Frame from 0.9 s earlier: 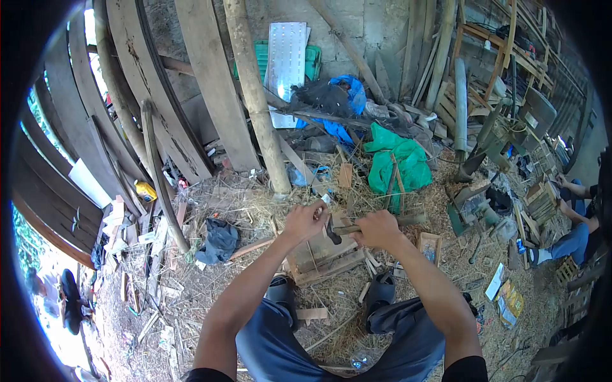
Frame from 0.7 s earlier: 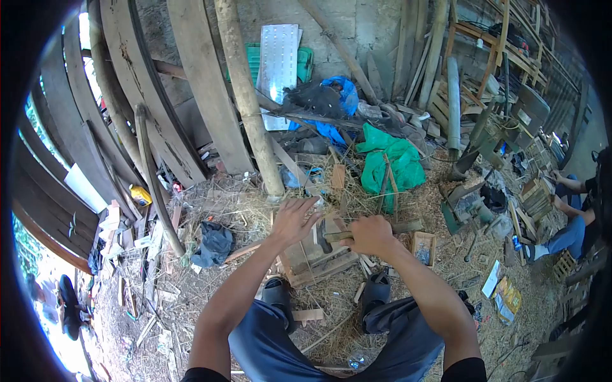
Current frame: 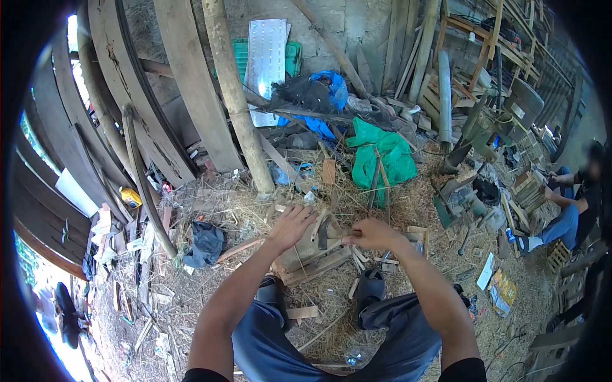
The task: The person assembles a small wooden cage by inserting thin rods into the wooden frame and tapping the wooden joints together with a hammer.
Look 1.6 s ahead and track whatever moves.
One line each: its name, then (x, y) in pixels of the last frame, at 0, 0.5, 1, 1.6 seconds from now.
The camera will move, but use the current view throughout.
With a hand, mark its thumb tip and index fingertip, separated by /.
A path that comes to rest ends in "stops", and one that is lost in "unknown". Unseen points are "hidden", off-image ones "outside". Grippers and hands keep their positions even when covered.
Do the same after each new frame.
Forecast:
hammer with wooden handle: (361, 232) (374, 225) (368, 226) (370, 227)
left hand: (306, 225)/(315, 214) (327, 232)/(322, 210) (322, 240)/(319, 210) (320, 241)/(316, 212)
right hand: (344, 243)/(359, 239) (353, 234)/(374, 229) (348, 234)/(366, 228) (348, 236)/(365, 233)

